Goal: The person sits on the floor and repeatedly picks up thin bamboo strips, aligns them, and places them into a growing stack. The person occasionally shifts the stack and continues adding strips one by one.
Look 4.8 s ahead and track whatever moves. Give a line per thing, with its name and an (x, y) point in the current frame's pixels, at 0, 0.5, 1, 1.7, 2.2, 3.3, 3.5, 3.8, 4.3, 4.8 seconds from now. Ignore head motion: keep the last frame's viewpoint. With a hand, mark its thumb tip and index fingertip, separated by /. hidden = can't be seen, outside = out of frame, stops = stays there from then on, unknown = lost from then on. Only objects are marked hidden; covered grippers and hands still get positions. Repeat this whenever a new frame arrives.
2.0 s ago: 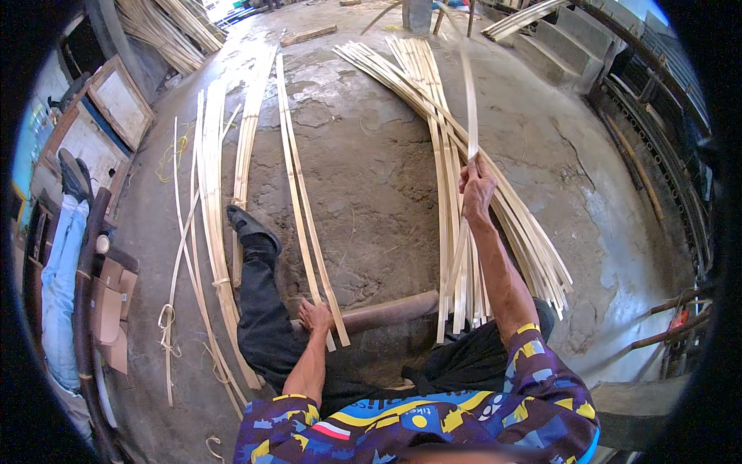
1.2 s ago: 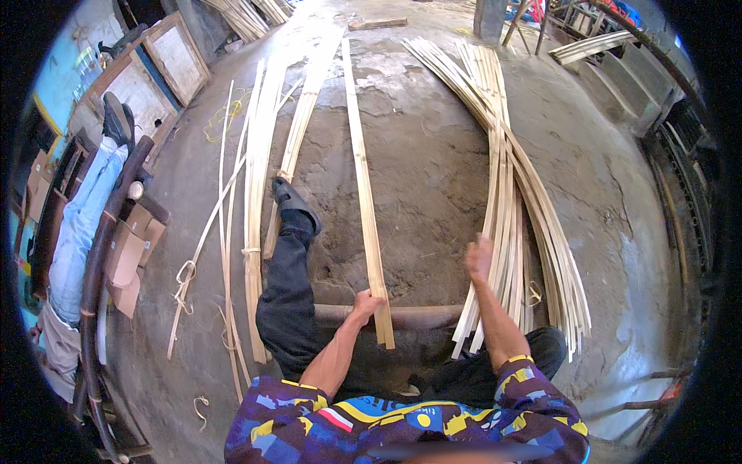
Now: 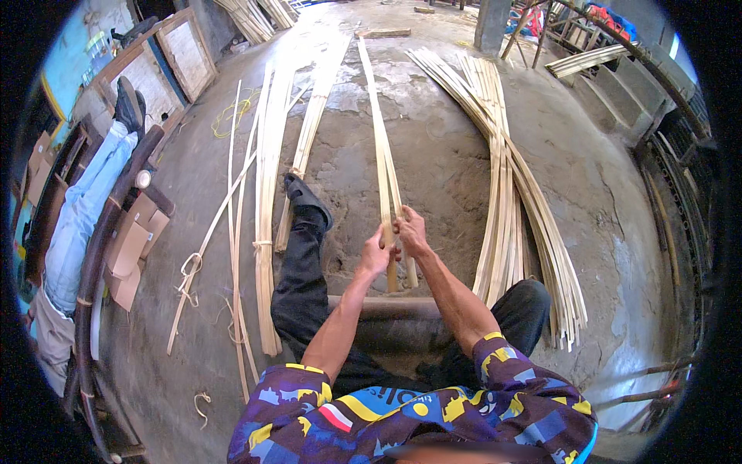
thin bamboo strip: (380, 157) (386, 184) (375, 167) (380, 171) (388, 179) (376, 161) (380, 149) (387, 175) (384, 188) (386, 190)
thin bamboo strip: (388, 157) (419, 153) (397, 172) (402, 172) (408, 168) (409, 161) (410, 150) (399, 175) (396, 188) (395, 189)
left hand: (392, 249)/(387, 226) (402, 307)/(402, 296) (384, 257)/(381, 243) (393, 273)/(386, 256) (400, 292)/(402, 288) (382, 247)/(379, 237) (388, 223)/(384, 212) (398, 268)/(397, 262) (393, 302)/(389, 289) (395, 322)/(391, 296)
right hand: (398, 221)/(401, 208) (423, 205)/(419, 206) (414, 253)/(414, 245) (422, 255)/(420, 247) (422, 241)/(420, 232) (416, 245)/(420, 234) (419, 232)/(423, 222) (411, 266)/(413, 255) (400, 299)/(403, 282) (401, 303)/(402, 285)

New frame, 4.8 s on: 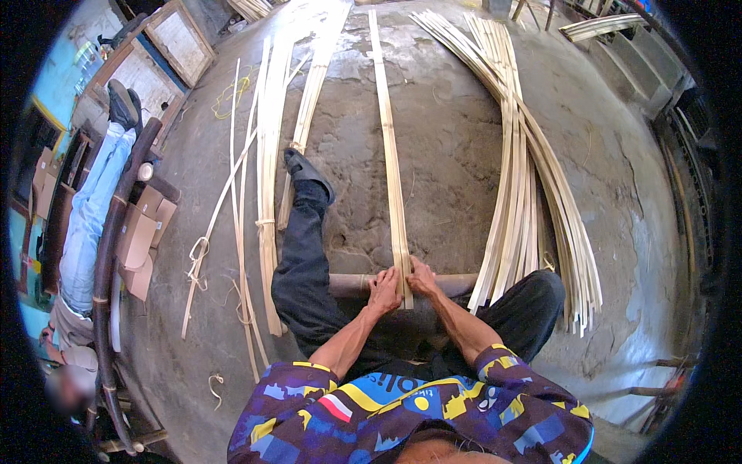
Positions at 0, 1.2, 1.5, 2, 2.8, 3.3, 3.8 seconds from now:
tied bundle of bamboo strips: (308, 107) (308, 107) (308, 107) (308, 107) (308, 107) (298, 120) (325, 137)
left hand: (400, 297)/(396, 269) (401, 309)/(400, 280) (403, 309)/(401, 278) (405, 305)/(405, 278) (302, 235)/(285, 224) (291, 218)/(279, 213) (301, 231)/(313, 229)
right hand: (407, 276)/(408, 257) (406, 271)/(410, 250) (407, 275)/(409, 253) (410, 276)/(413, 256) (429, 278)/(437, 265) (429, 276)/(435, 268) (415, 256)/(419, 246)

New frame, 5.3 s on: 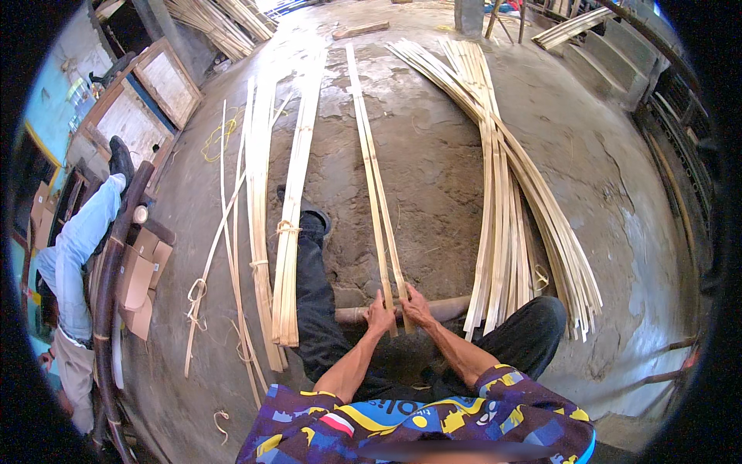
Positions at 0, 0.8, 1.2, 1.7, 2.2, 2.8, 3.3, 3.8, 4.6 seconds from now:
thin bamboo strip: (370, 186) (371, 180) (371, 181) (372, 181) (376, 182) (380, 187) (376, 181) (377, 184) (382, 196)
thin bamboo strip: (379, 186) (375, 180) (378, 181) (380, 181) (379, 182) (396, 184) (383, 181) (384, 184) (388, 196)
left hand: (396, 309)/(378, 290) (400, 312)/(385, 289) (398, 308)/(386, 287) (398, 306)/(393, 287) (399, 303)/(393, 286) (415, 332)/(405, 301) (406, 340)/(403, 307) stops
right hand: (400, 298)/(403, 282) (401, 308)/(401, 292) (398, 306)/(401, 287) (395, 300)/(401, 284) (398, 272)/(401, 270) (415, 282)/(418, 278) (402, 295)/(405, 286) (407, 301)/(407, 284) (407, 303)/(410, 284)

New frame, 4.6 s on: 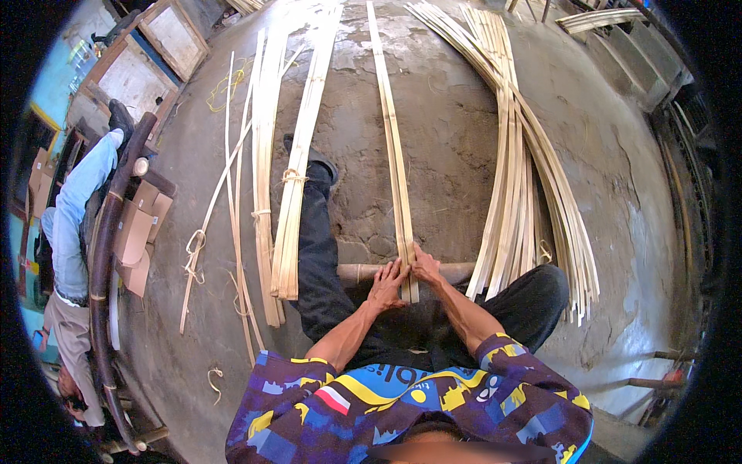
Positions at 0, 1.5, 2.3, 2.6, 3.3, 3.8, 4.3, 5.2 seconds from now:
thin bamboo strip: (392, 151) (386, 142) (383, 135) (382, 135) (387, 122) (386, 135) stops
thin bamboo strip: (400, 151) (392, 142) (392, 134) (389, 135) (392, 123) (391, 135) stops
left hand: (406, 304)/(408, 265) (390, 281)/(387, 261) (391, 305)/(396, 279) (398, 291)/(390, 273) (403, 283)/(404, 267) (398, 286)/(390, 259) (401, 274)/(393, 247) (398, 290)/(392, 263)
right hand: (409, 263)/(413, 243) (391, 256)/(396, 251) (400, 263)/(408, 248) (394, 278)/(397, 260) (401, 270)/(402, 250) (400, 274)/(401, 253) (400, 265)/(400, 243) (399, 280)/(403, 259)

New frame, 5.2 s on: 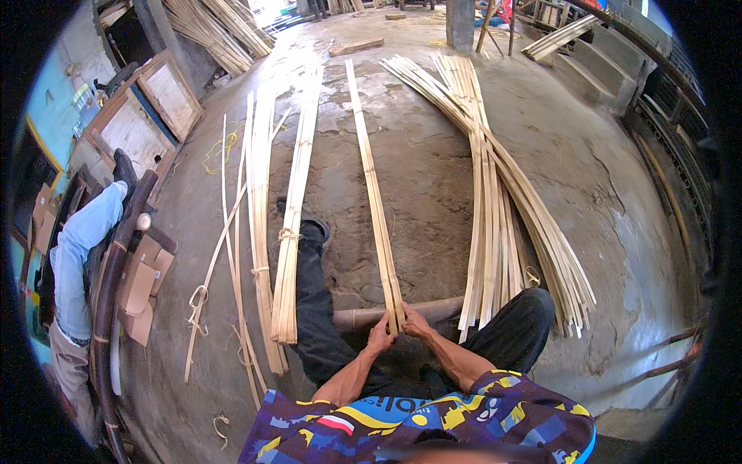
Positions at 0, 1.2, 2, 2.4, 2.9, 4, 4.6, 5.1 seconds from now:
thin bamboo strip: (372, 191) (370, 192) (373, 159) (422, 144) (448, 153) hidden hidden hidden
tied bundle of bamboo strips: (296, 195) (296, 195) (296, 195) (296, 195) (296, 195) (341, 182) (349, 187) (349, 202)
left hand: (395, 333)/(386, 308) (389, 328)/(381, 312) (371, 235)/(377, 237) (434, 252)/(438, 254) (353, 293)/(338, 278) (372, 277)/(390, 275) (413, 328)/(413, 327) (412, 323)/(411, 327)
right hand: (395, 323)/(397, 303) (396, 280)/(406, 271) (565, 303)/(569, 295) (512, 240)/(511, 228) (457, 203)/(453, 212) (463, 238)/(473, 233) (372, 281)/(376, 285) (377, 290)/(370, 298)

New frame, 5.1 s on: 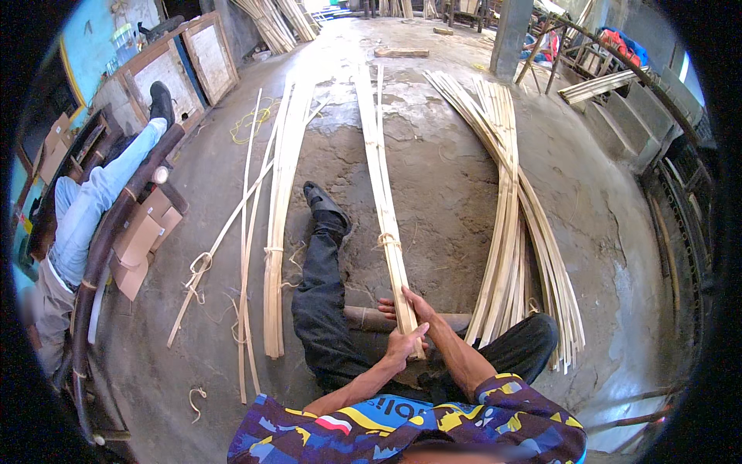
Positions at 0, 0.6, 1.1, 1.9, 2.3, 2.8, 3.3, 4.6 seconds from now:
tied bundle of bamboo strips: (383, 200) (386, 208) (379, 205) (372, 226) (371, 222) (301, 205) (300, 233) (309, 198)
tied bundle of bamboo strips: (279, 200) (279, 200) (279, 200) (279, 200) (279, 200) (269, 207) (338, 191) (259, 219)
left hand: (425, 327)/(422, 330) (427, 343)/(431, 344) (416, 347)/(428, 341) (429, 336)/(435, 340) (304, 313)/(289, 309) (258, 332)/(254, 328) (387, 325)/(381, 321) (298, 339)/(290, 334)
right hand: (397, 290)/(387, 296) (395, 303)/(410, 290) (395, 294)/(398, 291) (402, 291)/(403, 305) (400, 304)/(405, 309) (288, 298)/(296, 297) (362, 271)/(355, 282) (407, 325)/(406, 325)

